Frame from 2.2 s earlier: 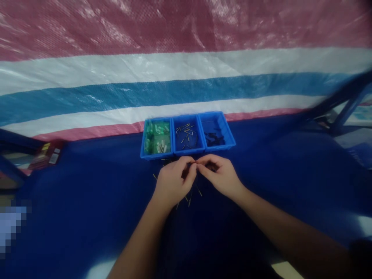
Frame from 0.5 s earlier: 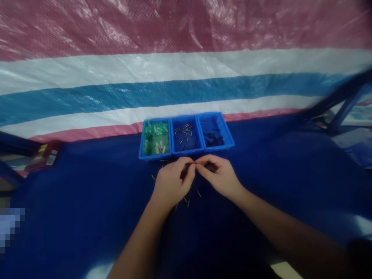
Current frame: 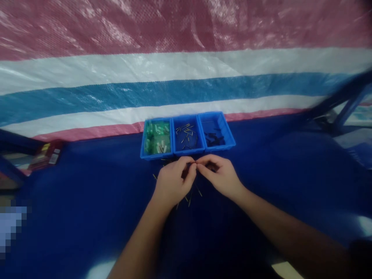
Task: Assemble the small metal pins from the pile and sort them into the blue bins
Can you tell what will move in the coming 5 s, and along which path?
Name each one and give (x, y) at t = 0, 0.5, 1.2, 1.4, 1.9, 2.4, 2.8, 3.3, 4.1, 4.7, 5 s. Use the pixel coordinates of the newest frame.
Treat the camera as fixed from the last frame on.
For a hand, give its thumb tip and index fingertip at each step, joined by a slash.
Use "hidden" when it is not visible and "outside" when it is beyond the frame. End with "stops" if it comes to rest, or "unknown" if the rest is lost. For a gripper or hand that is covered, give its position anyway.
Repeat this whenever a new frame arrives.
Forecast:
left hand: (193, 167)/(193, 164) (193, 167)/(193, 164) (194, 167)/(192, 169) (194, 167)/(191, 171) (195, 167)/(194, 169) (193, 166)/(192, 169) (194, 167)/(193, 170) (193, 168)/(195, 168) (192, 168)/(193, 164) (193, 168)/(194, 163) (193, 167)/(191, 167)
right hand: (197, 166)/(196, 164) (197, 166)/(196, 164) (197, 166)/(197, 163) (197, 166)/(197, 164) (200, 160)/(199, 170) (197, 162)/(196, 167) (197, 163)/(198, 171) (197, 163)/(196, 166) stops

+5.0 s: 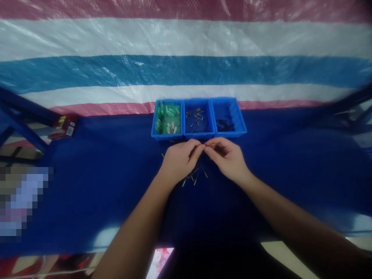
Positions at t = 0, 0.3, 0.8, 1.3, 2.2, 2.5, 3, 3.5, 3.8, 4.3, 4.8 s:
left hand: (202, 148)/(200, 149) (203, 150)/(204, 144) (203, 149)/(204, 145) (202, 148)/(201, 148) (202, 148)/(202, 147) (203, 149)/(203, 146) (203, 149)/(202, 146) (202, 148)/(202, 145) (203, 147)/(200, 148) (205, 152)/(207, 144) (201, 147)/(200, 151)

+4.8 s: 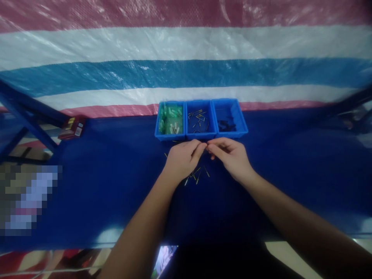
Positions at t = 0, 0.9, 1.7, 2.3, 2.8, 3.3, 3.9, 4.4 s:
small metal pin with dark sleeve: (208, 145) (214, 127) hidden hidden hidden hidden hidden hidden
left hand: (204, 146)/(203, 150) (196, 140)/(196, 145) (190, 136)/(191, 143) (190, 137)/(191, 143) (190, 137)/(191, 142) (192, 138)/(193, 144) (202, 146)/(201, 141) (197, 142)/(199, 142)
right hand: (208, 146)/(208, 145) (215, 128)/(212, 123) (202, 125)/(197, 121) (226, 118)/(224, 116) (194, 158)/(190, 156) (194, 155)/(190, 156) (205, 141)/(204, 140) (203, 141)/(203, 137)

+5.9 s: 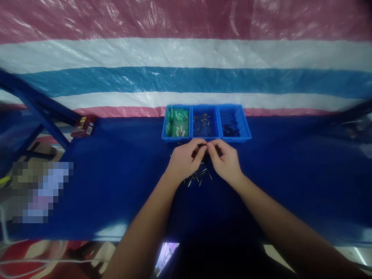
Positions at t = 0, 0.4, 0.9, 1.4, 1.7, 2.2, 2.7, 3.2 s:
right hand: (209, 145)/(208, 150) (209, 146)/(207, 151) (207, 148)/(205, 150) (208, 146)/(205, 145) (207, 147)/(204, 146) (207, 145)/(204, 141) stops

